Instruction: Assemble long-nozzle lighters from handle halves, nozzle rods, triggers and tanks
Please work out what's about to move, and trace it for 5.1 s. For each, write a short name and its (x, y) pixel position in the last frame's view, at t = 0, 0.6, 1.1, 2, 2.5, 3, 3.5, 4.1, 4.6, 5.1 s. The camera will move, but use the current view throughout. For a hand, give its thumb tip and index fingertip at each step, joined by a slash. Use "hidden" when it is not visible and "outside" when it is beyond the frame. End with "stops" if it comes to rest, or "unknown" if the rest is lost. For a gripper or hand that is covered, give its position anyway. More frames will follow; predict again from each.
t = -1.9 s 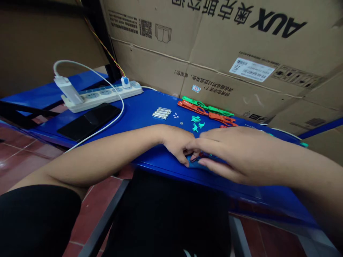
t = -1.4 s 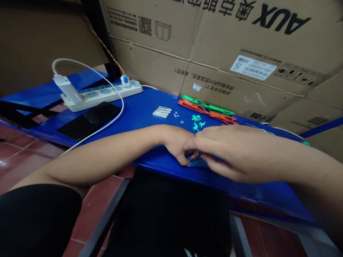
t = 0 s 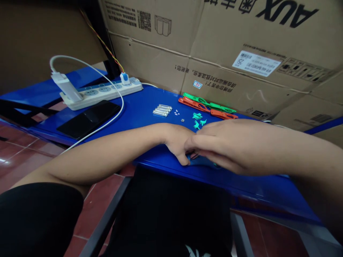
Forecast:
thin white tube with wire: hidden (233, 123) (229, 114) (287, 130) (298, 144) (309, 157) (320, 171) stops
left hand: (189, 165)/(192, 160) (194, 158)/(194, 159) (184, 116)/(182, 117) (214, 172)/(225, 149) (212, 165)/(219, 151) (226, 158)/(224, 138) (217, 114)/(210, 114) (191, 106)/(191, 103) (193, 107)/(196, 100) (190, 109)/(192, 104)
right hand: (203, 154)/(197, 154) (252, 108)/(243, 107) (253, 107)/(246, 106) (301, 136)/(299, 134) unknown

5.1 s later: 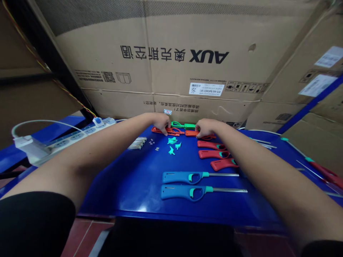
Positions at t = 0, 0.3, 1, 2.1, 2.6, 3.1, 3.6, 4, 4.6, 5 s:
orange handle half: (167, 131) (169, 130) (172, 121) (165, 121) (163, 121) (166, 117) (165, 121) (172, 122) stops
orange handle half: (194, 133) (195, 126) (192, 124) hidden (197, 124) stops
left hand: (166, 136)/(168, 130) (167, 134)/(168, 129) (166, 125)/(169, 120) (157, 116)/(152, 122) (158, 122)/(155, 121) (161, 122)/(159, 123) (157, 119)/(155, 120) (169, 127)/(164, 122) (168, 126)/(167, 124) (169, 126)/(166, 124)
right hand: (198, 138)/(197, 134) (199, 130)/(198, 125) (195, 127)/(197, 124) (189, 128)/(187, 126) (172, 123)/(171, 124) (174, 118)/(173, 118) (173, 122)/(172, 121) (192, 117)/(192, 117) (219, 127)/(218, 128) (212, 130)/(211, 129)

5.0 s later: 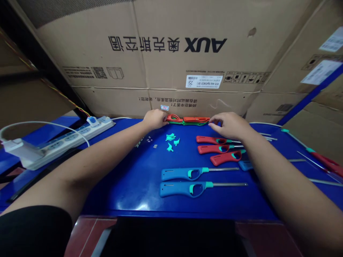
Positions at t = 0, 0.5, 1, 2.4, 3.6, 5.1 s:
red long-nozzle lighter: (214, 141) (214, 141) (214, 141) (200, 140) (175, 159) outside
left hand: (166, 123)/(163, 121) (167, 120)/(168, 115) (168, 117)/(168, 116) (186, 144)/(185, 140) (169, 168)/(168, 162) outside
right hand: (211, 124)/(209, 124) (207, 128)/(206, 129) (198, 118)/(196, 117) (216, 143)/(208, 137) (183, 161)/(189, 158) outside

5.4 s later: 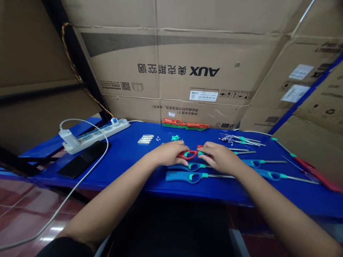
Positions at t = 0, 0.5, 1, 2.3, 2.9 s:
red long-nozzle lighter: (212, 146) (212, 146) (207, 139) hidden (211, 147)
red long-nozzle lighter: (223, 154) (223, 154) (223, 154) (225, 141) hidden
left hand: (189, 167)/(187, 156) (192, 148)/(191, 146) (198, 141)/(199, 140) (217, 144)/(216, 142) (204, 151)/(202, 148)
right hand: (200, 156)/(196, 152) (222, 150)/(220, 149) (211, 144)/(215, 144) (233, 143)/(231, 142) (220, 153)/(223, 153)

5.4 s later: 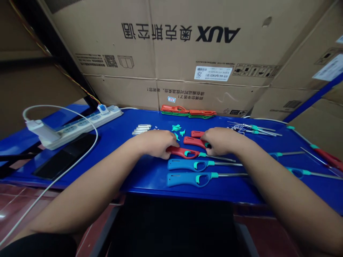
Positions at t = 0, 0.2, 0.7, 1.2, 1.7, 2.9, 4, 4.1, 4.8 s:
red long-nozzle lighter: (196, 142) (195, 142) (195, 141) (195, 141) (188, 139) (189, 141) (193, 143) (193, 144) (196, 145)
right hand: (208, 151)/(209, 148) (207, 151)/(207, 147) (206, 152)/(207, 146) (204, 150)/(203, 144) (194, 143)/(193, 141) (192, 144)/(188, 140) (192, 149)/(192, 143) (197, 148)/(199, 143) (201, 156)/(204, 154)

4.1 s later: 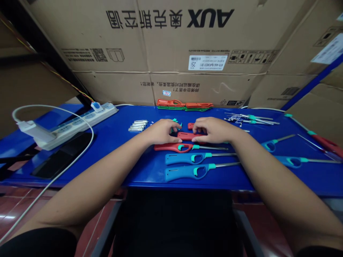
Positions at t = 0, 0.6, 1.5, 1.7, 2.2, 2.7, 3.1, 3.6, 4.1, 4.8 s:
red long-nozzle lighter: (177, 148) (178, 148) (175, 145) (176, 146) (170, 146) (170, 144) (171, 144) (169, 145) (185, 147) (185, 146)
red long-nozzle lighter: (189, 136) (191, 137) (191, 137) (191, 137) (191, 137) (191, 137) (191, 137) (191, 137) (191, 137) (195, 133)
red long-nozzle lighter: (193, 126) (193, 126) (193, 126) (193, 126) (193, 126) (193, 126) (193, 126) (193, 126) (200, 127) (199, 127)
left hand: (182, 142)/(181, 131) (169, 151)/(170, 147) (168, 147)/(168, 146) (166, 150)/(170, 145) (162, 150)/(166, 142) (163, 148)/(169, 135) (153, 131)/(161, 125) (152, 121)/(158, 119) (171, 148)/(177, 139) (174, 148)/(178, 143)
right hand: (194, 141)/(196, 136) (198, 148)/(201, 146) (186, 152)/(185, 148) (184, 155)/(185, 147) (174, 146)/(176, 144) (173, 149)/(169, 145) (173, 148)/(170, 147) (167, 145)/(165, 142) (198, 126)/(199, 127) (201, 139)/(201, 135)

